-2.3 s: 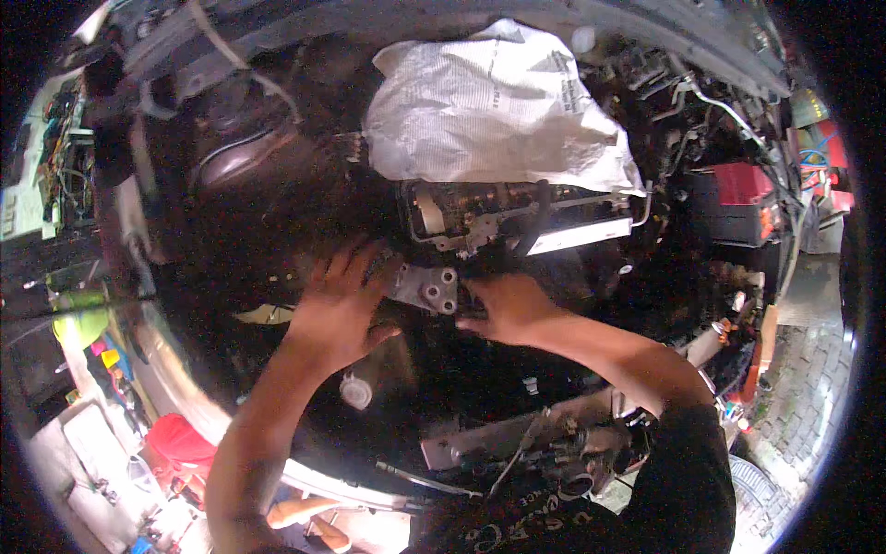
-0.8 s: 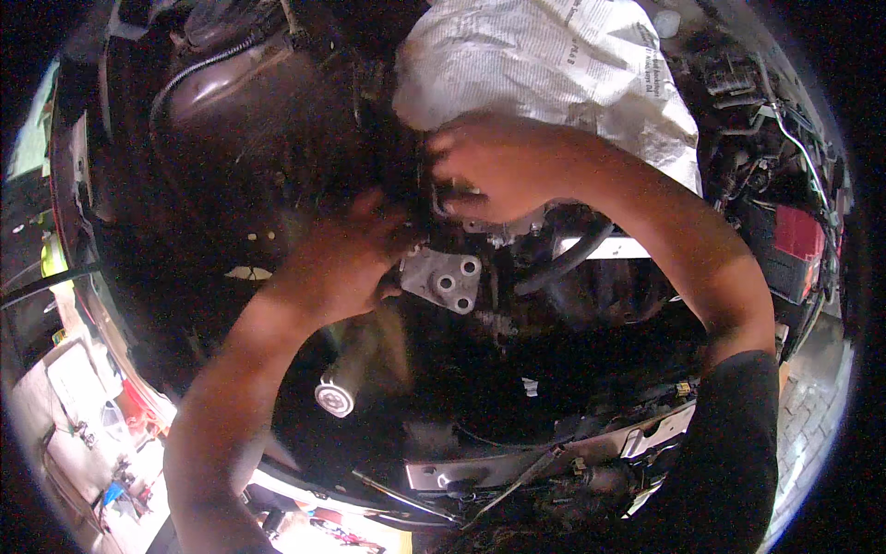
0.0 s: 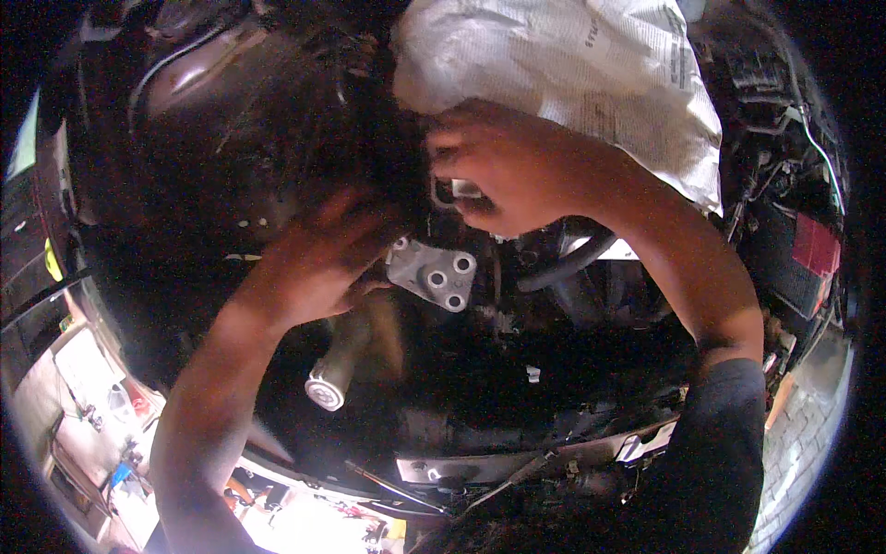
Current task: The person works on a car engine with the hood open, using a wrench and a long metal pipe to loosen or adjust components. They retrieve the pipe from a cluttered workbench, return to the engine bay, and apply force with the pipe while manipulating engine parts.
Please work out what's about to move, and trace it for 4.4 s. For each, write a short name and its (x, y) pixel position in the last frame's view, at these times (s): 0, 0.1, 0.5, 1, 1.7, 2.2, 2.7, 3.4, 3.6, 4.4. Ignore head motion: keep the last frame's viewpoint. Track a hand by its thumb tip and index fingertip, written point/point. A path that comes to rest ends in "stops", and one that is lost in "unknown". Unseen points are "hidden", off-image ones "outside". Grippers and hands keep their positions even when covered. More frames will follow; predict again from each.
grey metal engine mount bracket: (429, 273) (430, 271) (436, 267) (432, 251) (421, 222) (437, 240) (435, 240) (434, 243) (433, 241) (433, 250)
left hand: (370, 284)/(403, 229) (372, 281)/(403, 224) (381, 277)/(412, 220) (379, 258)/(412, 198) (378, 240)/(414, 189) (393, 251)/(425, 203) (390, 254)/(423, 200) (388, 255)/(422, 200) (388, 253)/(419, 196) (386, 262)/(416, 205)
right hand: (472, 213)/(443, 178) (484, 224)/(447, 174) (497, 245)/(443, 187) (692, 392)/(717, 364) (662, 385)/(669, 374) (673, 388)/(680, 381) (670, 393)/(677, 385) (670, 395)/(677, 387) (671, 398)/(676, 390) (665, 400)/(674, 390)

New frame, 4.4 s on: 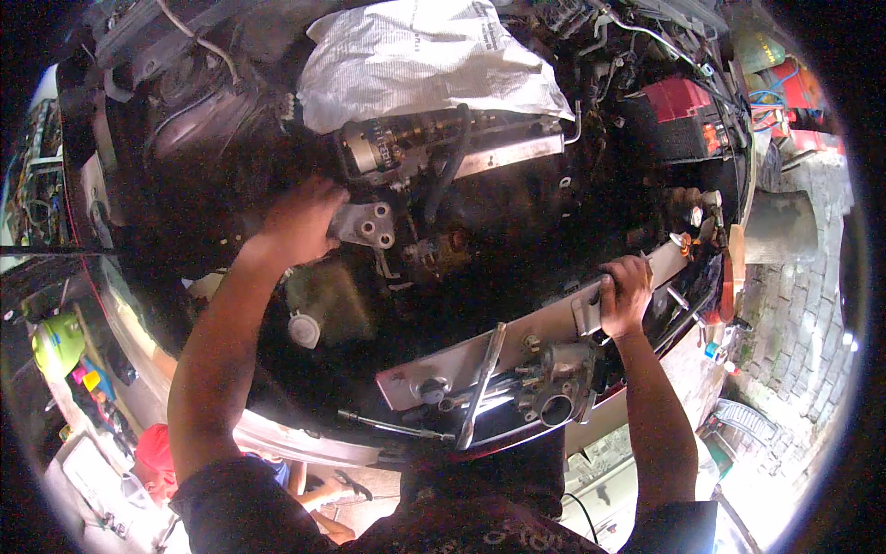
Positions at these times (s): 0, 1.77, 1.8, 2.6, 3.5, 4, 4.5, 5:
grey metal engine mount bracket: (363, 224) (362, 231) (362, 230) (355, 223) (355, 225) (356, 226) (348, 241) (333, 255)
left hand: (332, 243)/(342, 195) (329, 246)/(341, 205) (329, 246)/(341, 205) (320, 237)/(334, 195) (323, 239)/(335, 197) (325, 240)/(340, 197) (312, 238)/(341, 205) (312, 235)/(337, 210)

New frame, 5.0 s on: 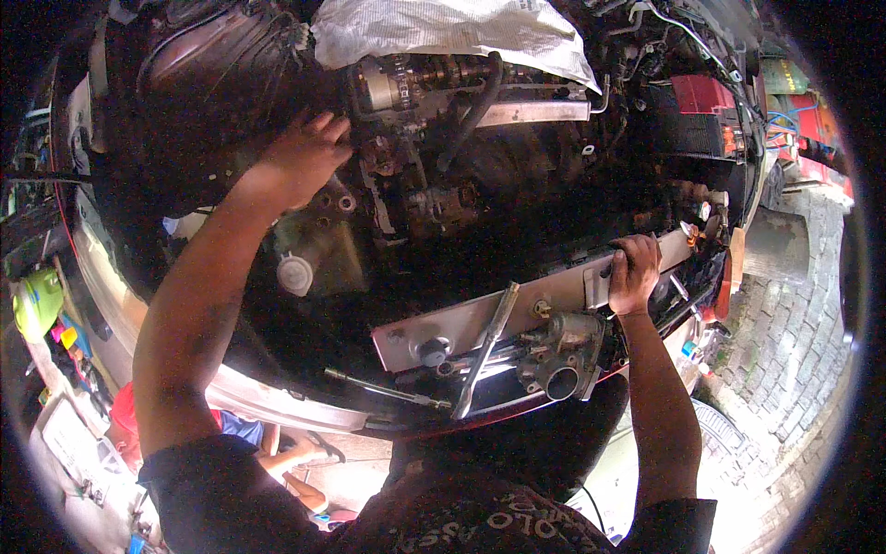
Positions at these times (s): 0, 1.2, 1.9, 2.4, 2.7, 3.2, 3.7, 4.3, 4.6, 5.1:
grey metal engine mount bracket: (331, 198) (334, 196) (335, 197) (337, 195) (336, 195) (355, 181) (361, 182) (325, 161) stops
white printed woven sack: (457, 28) (457, 28) (457, 28) (457, 28) (457, 28) (457, 28) (457, 28) outside (462, 1) (483, 8)
left hand: (310, 175)/(340, 151) (309, 173)/(336, 154) (305, 181)/(340, 154) (308, 177)/(339, 154) (315, 172)/(341, 153) (312, 190)/(350, 140) (361, 162)/(355, 126) (342, 56)/(343, 61) (331, 56)/(326, 64) (324, 50)/(317, 59)
right hand: (617, 253)/(619, 245) (616, 254)/(619, 245) (615, 253)/(618, 245) (616, 255)/(618, 246) (615, 252)/(619, 245) (612, 250)/(618, 241) (611, 252)/(618, 241) (359, 54)/(353, 49) (346, 63)/(342, 63) (350, 62)/(343, 64)

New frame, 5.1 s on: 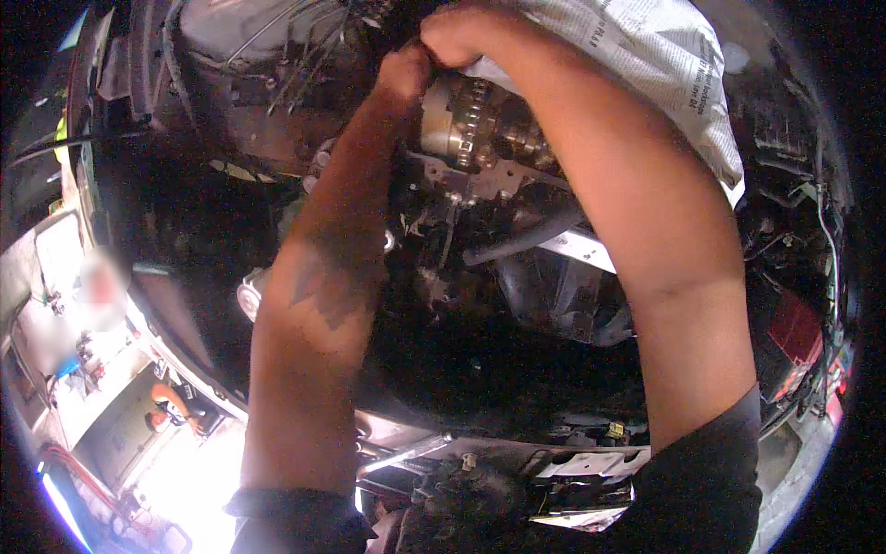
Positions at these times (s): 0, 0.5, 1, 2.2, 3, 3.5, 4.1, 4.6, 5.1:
white printed woven sack: (644, 69) (630, 80) (675, 173) stops
long orange metal pipe (jack handle): hidden hidden outside (479, 479) (478, 494) (478, 489) (478, 484) stops
left hand: (423, 29)/(416, 35) (357, 78)/(346, 74) (423, 527)/(440, 528) (435, 491)/(441, 487) (504, 455)/(494, 458) (503, 447)/(495, 451) stops
right hand: (446, 58)/(442, 54) (599, 12)/outside (537, 520)/(545, 514) (474, 452)/(473, 452) (470, 472)/(469, 471) stops

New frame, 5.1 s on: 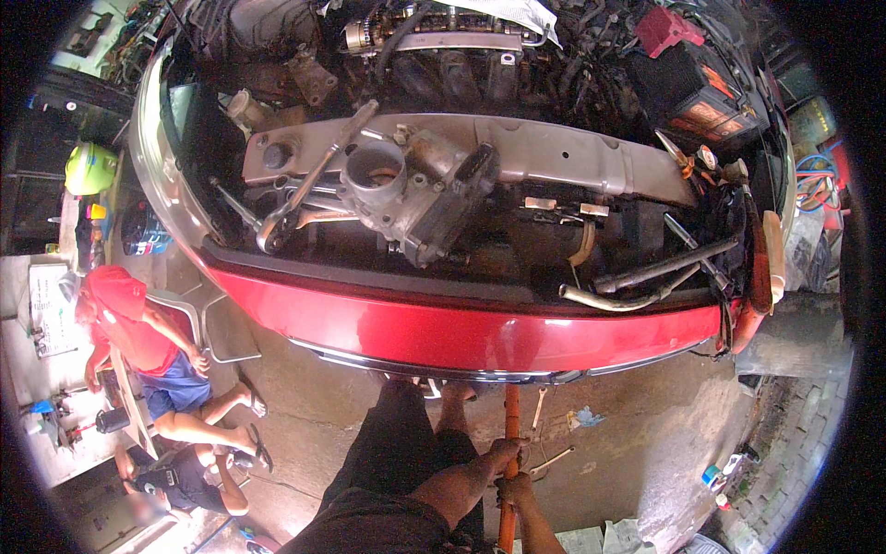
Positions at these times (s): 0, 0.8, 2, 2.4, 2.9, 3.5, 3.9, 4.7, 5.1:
grey metal engine mount bracket: (312, 78) (312, 78) (312, 78) (312, 78) (333, 93) (337, 105) (325, 107) (331, 110) (341, 105)
long orange metal pipe (jack handle): (511, 471) (513, 472) (522, 475) (516, 461) (447, 443) hidden hidden hidden hidden
left hand: (528, 441)/(522, 449) (527, 443)/(527, 450) (535, 441)/(525, 451) (427, 469)/(442, 461) (330, 65)/(303, 55) (331, 62)/(321, 66) (329, 62)/(316, 60) (320, 69)/(305, 76) (332, 62)/(312, 79)
right hand: (495, 481)/(499, 485) (495, 486)/(498, 486) (501, 481)/(508, 484) (507, 473)/(522, 469) (563, 396)/(546, 339) (394, 46)/(386, 43) (343, 75)/(345, 78) (331, 79)/(335, 83) (334, 77)/(339, 78)

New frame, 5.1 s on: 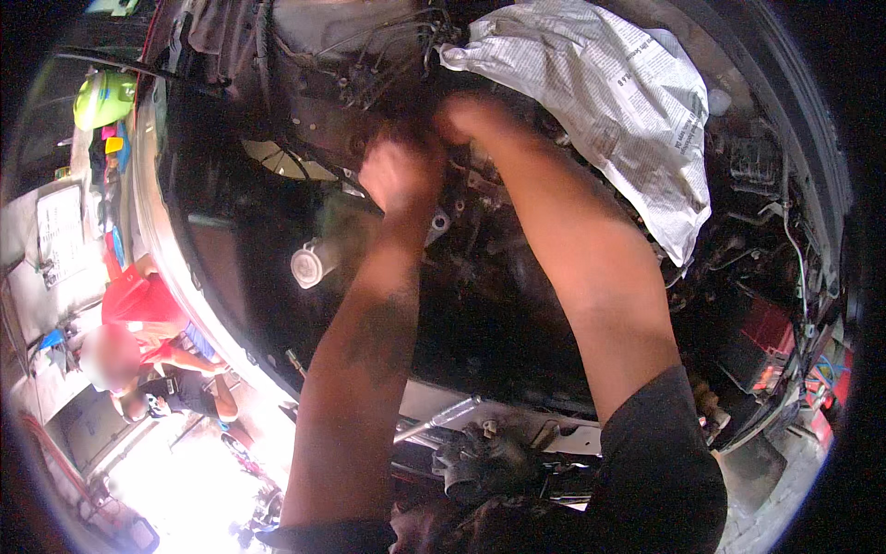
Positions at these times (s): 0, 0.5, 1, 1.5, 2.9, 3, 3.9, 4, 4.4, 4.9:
grey metal engine mount bracket: (436, 222) (437, 219) (435, 206) (398, 189) (422, 199) stops
left hand: (435, 133)/(401, 141) (437, 134)/(407, 142) (437, 133)/(414, 133) (447, 137)/(446, 108) (365, 155)/(366, 119) (371, 141)/(365, 101) (327, 162)/(326, 140) (332, 164)/(325, 144) (352, 146)/(334, 131) (339, 141)/(330, 122)
right hand: (428, 115)/(434, 110) (434, 96)/(443, 84) (578, 391)/(580, 397) (587, 394)/(591, 407) (584, 409)/(593, 423) (585, 408)/(594, 421) (572, 425)/(587, 434) (578, 420)/(590, 431) (588, 410)/(598, 424) (603, 407)/(606, 409)

